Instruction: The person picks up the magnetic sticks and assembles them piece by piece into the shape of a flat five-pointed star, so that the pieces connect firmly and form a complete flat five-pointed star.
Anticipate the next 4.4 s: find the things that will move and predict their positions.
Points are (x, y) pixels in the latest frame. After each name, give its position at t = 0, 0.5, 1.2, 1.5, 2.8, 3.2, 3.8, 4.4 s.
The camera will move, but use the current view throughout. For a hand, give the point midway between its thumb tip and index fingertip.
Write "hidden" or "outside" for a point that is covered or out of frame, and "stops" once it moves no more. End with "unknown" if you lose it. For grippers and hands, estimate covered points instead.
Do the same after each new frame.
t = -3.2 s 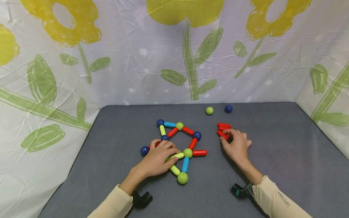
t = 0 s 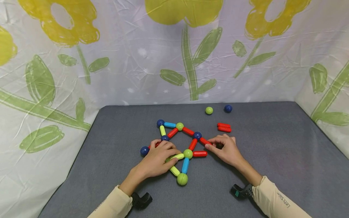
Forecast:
red magnetic stick: (206, 142) (206, 143) (202, 148) stops
right hand: (202, 145) (202, 144) (201, 147) (201, 151) (196, 155) (198, 151) (218, 132) (222, 128)

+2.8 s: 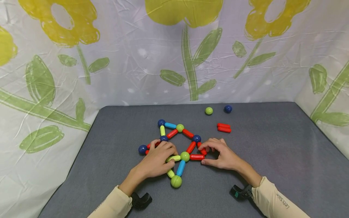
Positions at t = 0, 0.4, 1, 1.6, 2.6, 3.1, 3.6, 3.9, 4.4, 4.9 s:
dark blue magnetic ball: (228, 109) (228, 109) (228, 109) (228, 109) (228, 110) (226, 111) (234, 112) (236, 117) (236, 126) (230, 133)
right hand: (196, 155) (198, 151) (218, 133) (222, 128) (224, 107) (220, 109) (227, 111) (229, 117) (229, 125) (223, 133)

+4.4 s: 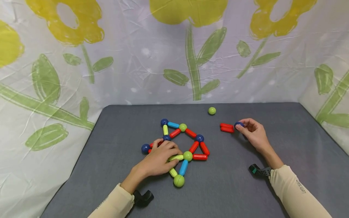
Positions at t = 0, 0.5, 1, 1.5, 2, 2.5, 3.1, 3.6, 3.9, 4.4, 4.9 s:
red magnetic stick: (200, 157) (200, 157) (200, 157) (200, 157) (200, 157) (195, 160) (193, 164) (193, 165) (192, 165) (191, 166) (189, 164)
red magnetic stick: (204, 148) (204, 148) (204, 148) (204, 148) (204, 148) (200, 151) (200, 156) (200, 156) (200, 156) (200, 158) (199, 159)
dark blue magnetic ball: (239, 126) (233, 133) (223, 143) (214, 155) (212, 157) (207, 162) (205, 167) (205, 168) (204, 169) (203, 172) (199, 172)
left hand: (177, 157) (175, 156) (179, 156) (181, 158) (186, 156) (186, 160) (186, 163) (186, 164) (185, 164) (183, 161) (179, 156)
right hand: (232, 125) (226, 133) (216, 142) (207, 154) (202, 156) (198, 150) (195, 156) (196, 159) (196, 156) (201, 143) (203, 141)

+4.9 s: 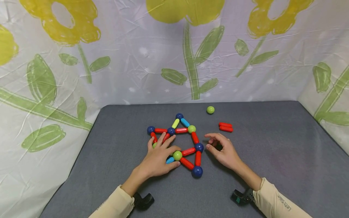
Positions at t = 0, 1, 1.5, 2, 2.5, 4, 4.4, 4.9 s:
red magnetic stick: (187, 163) (181, 169) (178, 167) stops
red magnetic stick: (198, 159) (194, 168) (190, 166) stops
red magnetic stick: (226, 129) (221, 135) (207, 150) stops
red magnetic stick: (225, 125) (225, 125) (225, 125) (225, 125) (224, 127) (208, 142) stops
dark blue magnetic ball: (197, 172) (189, 180) (185, 179) stops
left hand: (177, 155) (174, 160) (169, 158) stops
right hand: (201, 141) (214, 135) (201, 150) (210, 135) (221, 128) (201, 149) (201, 149) (202, 152)

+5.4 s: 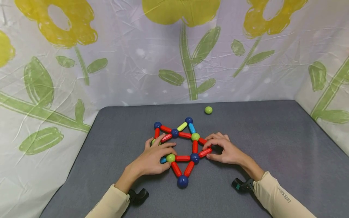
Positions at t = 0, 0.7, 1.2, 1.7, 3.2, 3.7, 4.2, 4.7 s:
magnetic stick-and-ball star frame: (178, 146) (174, 146) (172, 145) (171, 144) (177, 143) (182, 142) (180, 138) (186, 140)
red magnetic stick: (176, 169) (170, 168) (167, 169) (165, 167) (182, 164) (198, 160) (202, 143) (206, 135)
red magnetic stick: (189, 169) (182, 170) (178, 170) (178, 167) (194, 160) (207, 153) (204, 134) (203, 126)
red magnetic stick: (205, 153) (200, 155) (198, 156) (197, 153) (204, 143) (209, 133) (196, 120) (187, 118)
red magnetic stick: (204, 142) (201, 145) (199, 145) (197, 143) (202, 133) (202, 127) (187, 117) (178, 119)
dark blue magnetic ball: (183, 182) (174, 182) (170, 181) (170, 179) (191, 174) (209, 165) (212, 141) (213, 127)
green magnetic ball: (208, 110) (208, 110) (207, 113) (211, 137) (212, 136) (213, 126) (194, 112) (181, 113)
left hand: (169, 159) (164, 158) (166, 156) (165, 155) (173, 150) (170, 144) (166, 143) (171, 150)
right hand: (200, 153) (206, 126) (201, 113) (205, 135) (205, 136) (202, 143) (204, 135) (199, 140)

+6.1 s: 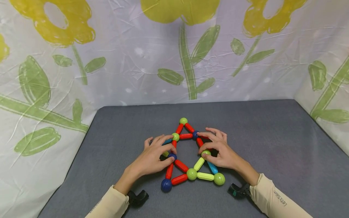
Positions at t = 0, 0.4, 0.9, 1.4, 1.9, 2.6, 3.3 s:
left hand: (171, 156) (171, 157) (171, 149) (171, 149) (167, 147) (157, 142) (157, 142)
right hand: (197, 153) (197, 149) (204, 133) stops

